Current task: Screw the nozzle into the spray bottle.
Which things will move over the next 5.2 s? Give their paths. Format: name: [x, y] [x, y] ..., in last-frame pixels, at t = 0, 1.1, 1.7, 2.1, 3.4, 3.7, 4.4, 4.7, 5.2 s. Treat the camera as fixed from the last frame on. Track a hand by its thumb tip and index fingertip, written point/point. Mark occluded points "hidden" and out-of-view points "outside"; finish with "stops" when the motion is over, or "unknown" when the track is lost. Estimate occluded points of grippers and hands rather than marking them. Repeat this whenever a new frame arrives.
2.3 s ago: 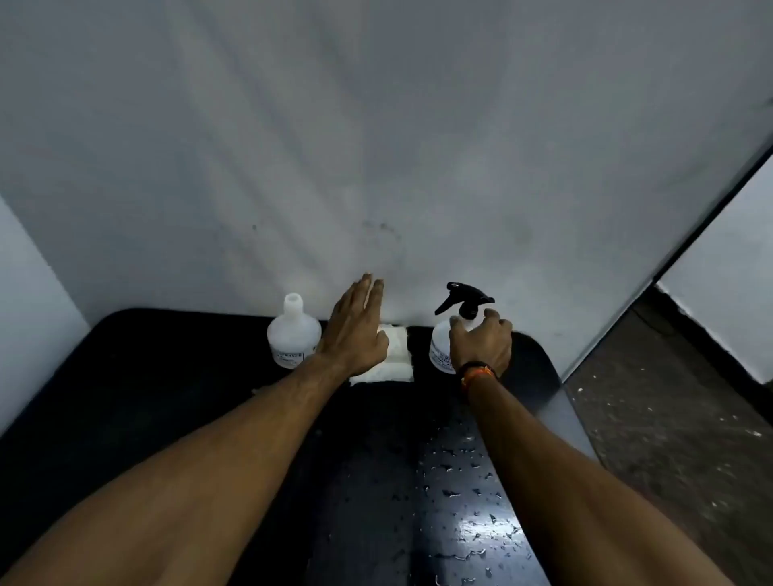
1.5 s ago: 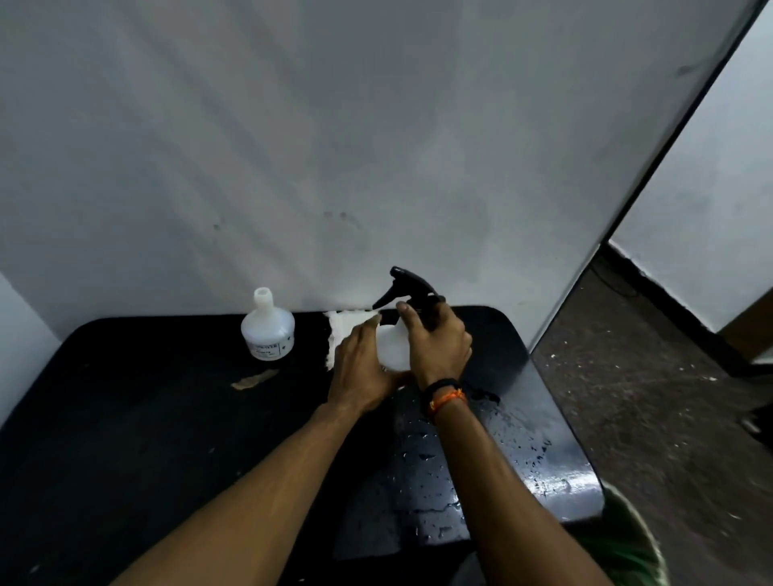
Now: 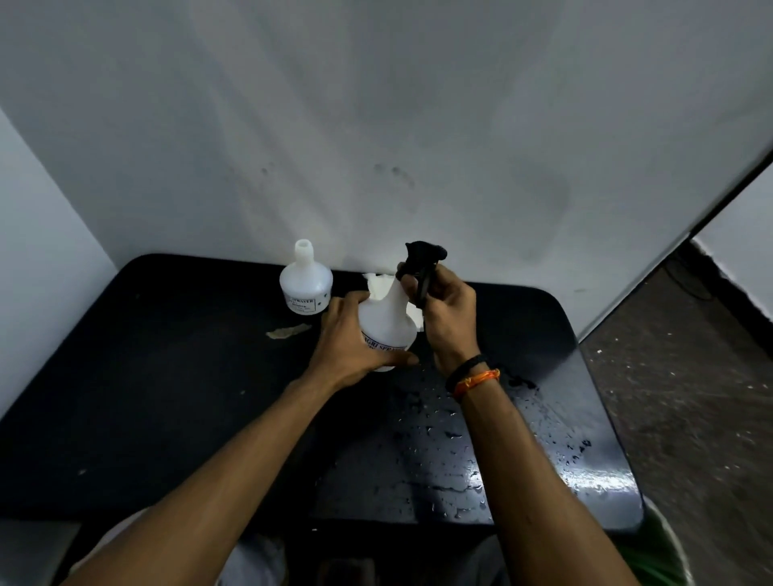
white plastic bottle with printed text label: [386, 324] [373, 332] [387, 309] [451, 289] [423, 280] stops
white plastic spray bottle with marked label: [306, 284] [306, 284] [306, 284] [306, 284] [306, 284] [306, 284] [324, 307] [336, 322] [345, 330]
black trigger spray nozzle with tube: [422, 260] [504, 256] [527, 275] [538, 275] [461, 272] [417, 275] [434, 254] [465, 253] [505, 251]
left hand: [419, 360]/[375, 298] [386, 391]/[385, 330] [382, 366]/[373, 312] [435, 339]/[412, 289] [363, 324]/[351, 324] [322, 316]/[282, 328] [344, 328]/[319, 293] [352, 351]/[337, 316] [355, 362]/[345, 308]
right hand: [406, 281]/[409, 268] [483, 261]/[482, 264] [510, 275]/[491, 284] [519, 282]/[501, 291] [447, 281]/[437, 283] [404, 287]/[396, 293] [416, 266]/[403, 272] [436, 259]/[431, 261] [469, 256]/[471, 262]

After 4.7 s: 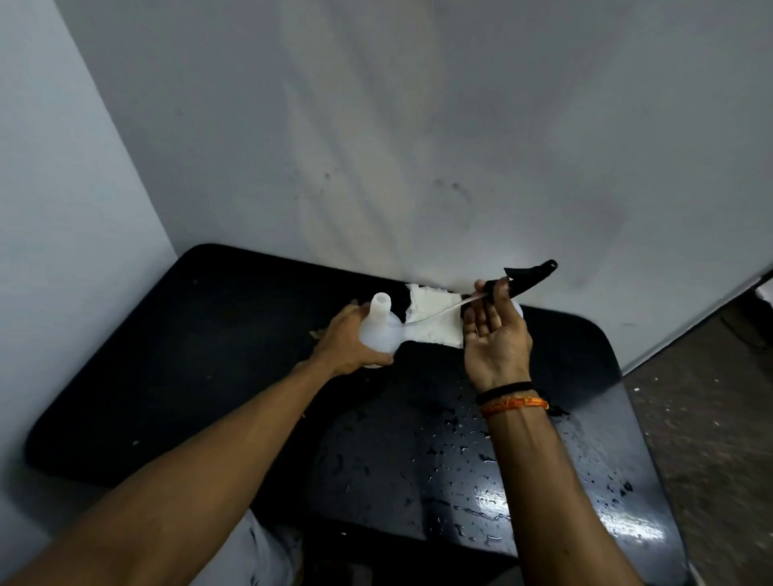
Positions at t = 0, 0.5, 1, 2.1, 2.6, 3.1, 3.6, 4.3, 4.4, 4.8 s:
white plastic spray bottle with marked label: [380, 330] [389, 339] [400, 348] [429, 342] [431, 337] [434, 332] [441, 330] [448, 332] stops
black trigger spray nozzle with tube: [524, 278] [566, 280] [523, 265] [458, 242] [469, 239] [478, 248] [484, 256] [491, 255] stops
left hand: [393, 361]/[381, 324] [396, 372]/[390, 317] [400, 382]/[405, 322] [434, 377]/[434, 322] [439, 367]/[434, 316] [450, 365]/[429, 307] [460, 364]/[430, 306] [468, 367]/[437, 303] [469, 368]/[441, 307] [474, 368]/[451, 314]
right hand: [494, 281]/[488, 283] [529, 282]/[526, 287] [489, 279]/[512, 284] [470, 280]/[455, 260] [464, 282]/[471, 268] [458, 284]/[467, 272] [468, 284]/[477, 277] [477, 283]/[474, 274] [480, 282]/[470, 272] [485, 281]/[465, 276]

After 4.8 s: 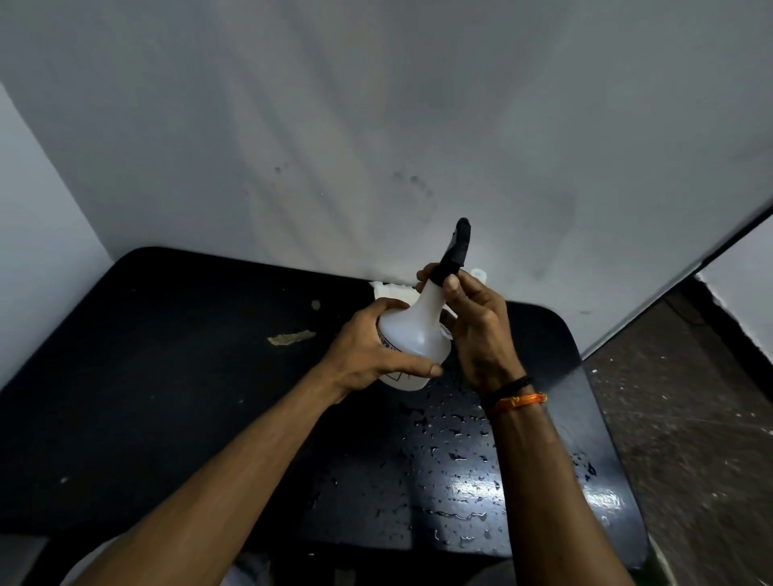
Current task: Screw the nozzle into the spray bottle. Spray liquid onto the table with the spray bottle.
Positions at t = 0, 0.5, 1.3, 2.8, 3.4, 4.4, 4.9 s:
white plastic spray bottle with marked label: [414, 337] [418, 345] [408, 334] [458, 417] [478, 474] [545, 529] [505, 505]
black trigger spray nozzle with tube: [454, 250] [465, 254] [460, 254] [432, 320] [421, 379] [478, 413] [448, 392]
left hand: [439, 369]/[415, 313] [437, 377]/[424, 321] [436, 367]/[404, 306] [332, 385]/[320, 351] [313, 386]/[314, 357] stops
right hand: [447, 278]/[427, 273] [446, 281]/[426, 273] [438, 280]/[424, 281] [409, 327]/[410, 323] [396, 386]/[402, 395] [452, 416]/[466, 419] [424, 396]/[434, 391]

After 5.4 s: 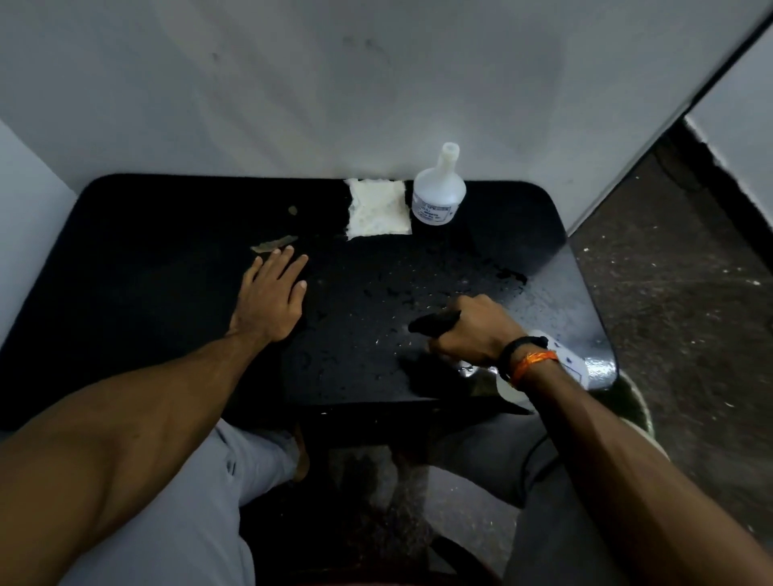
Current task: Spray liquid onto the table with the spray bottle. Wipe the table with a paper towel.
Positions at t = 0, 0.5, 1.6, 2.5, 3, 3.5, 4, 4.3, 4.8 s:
white plastic spray bottle with marked label: [537, 371] [554, 364] [503, 348] [370, 271] [321, 222] [302, 180] stops
black trigger spray nozzle with tube: [434, 324] [487, 275] [455, 266] [386, 196] [318, 160] [292, 115] stops
left hand: [299, 282]/[300, 256] [299, 284]/[298, 261] [301, 283]/[299, 258] [398, 300]/[369, 245] [342, 247]/[318, 211] [318, 208]/[290, 163] [311, 243]/[309, 229] [328, 247]/[330, 221] [328, 249]/[330, 227]
right hand: [427, 338]/[433, 328] [478, 289]/[490, 288] [427, 283]/[443, 288] [331, 213]/[377, 194] [340, 227]/[368, 198] [356, 251]/[370, 244] [370, 228]/[366, 227] stops

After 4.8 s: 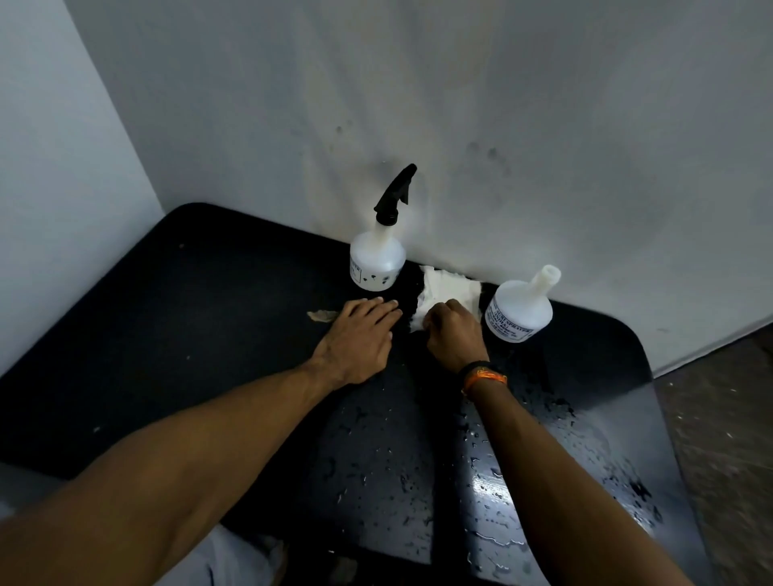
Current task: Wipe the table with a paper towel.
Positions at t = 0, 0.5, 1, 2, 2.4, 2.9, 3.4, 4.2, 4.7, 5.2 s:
white paper towel sheet: [448, 294] [448, 294] [448, 294] [448, 293] [447, 293] [445, 299] [445, 303] [531, 297] [445, 414] [451, 403]
left hand: [387, 336]/[394, 311] [390, 336]/[396, 311] [386, 344]/[406, 313] [387, 343]/[405, 317] [391, 345]/[404, 307] [393, 348]/[422, 325] [393, 349]/[421, 324] [388, 347]/[416, 318] [358, 348]/[362, 316] [332, 360]/[337, 325]
right hand: [434, 323]/[432, 323] [428, 321]/[430, 322] [437, 321]/[431, 319] [416, 320]/[431, 323] [429, 323]/[433, 318] [448, 302]/[450, 306] [474, 296]/[460, 285] [536, 300]/[527, 275] [479, 419]/[457, 396] [437, 429]/[452, 382]

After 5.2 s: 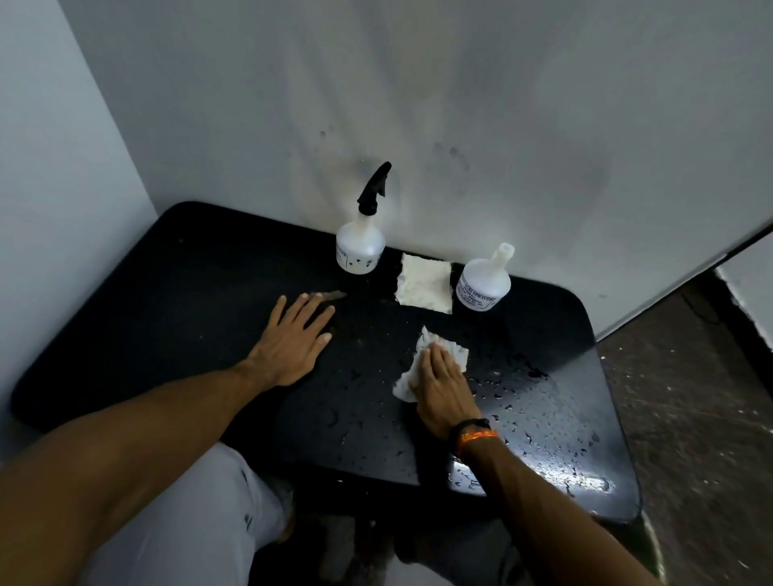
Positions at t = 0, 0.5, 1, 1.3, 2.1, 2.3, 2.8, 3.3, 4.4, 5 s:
white paper towel sheet: [430, 364] [414, 328] [404, 345] [354, 315] [338, 353] [366, 405] [325, 375] [464, 394] [455, 420] [410, 362]
left hand: [327, 333]/[329, 304] [320, 330]/[328, 304] [317, 326]/[321, 298] [312, 329]/[322, 303] [314, 333]/[321, 303] [307, 333]/[322, 302] [316, 333]/[320, 305] [319, 332]/[327, 299] [382, 366]/[385, 336] [377, 363]/[385, 336]
right hand: [419, 384]/[429, 345] [398, 337]/[411, 310] [392, 359]/[401, 332] [337, 340]/[343, 304] [312, 387]/[325, 347] [349, 425]/[366, 393] [295, 411]/[315, 374] [423, 393]/[455, 378] [435, 447]/[448, 412] [398, 405]/[396, 356]

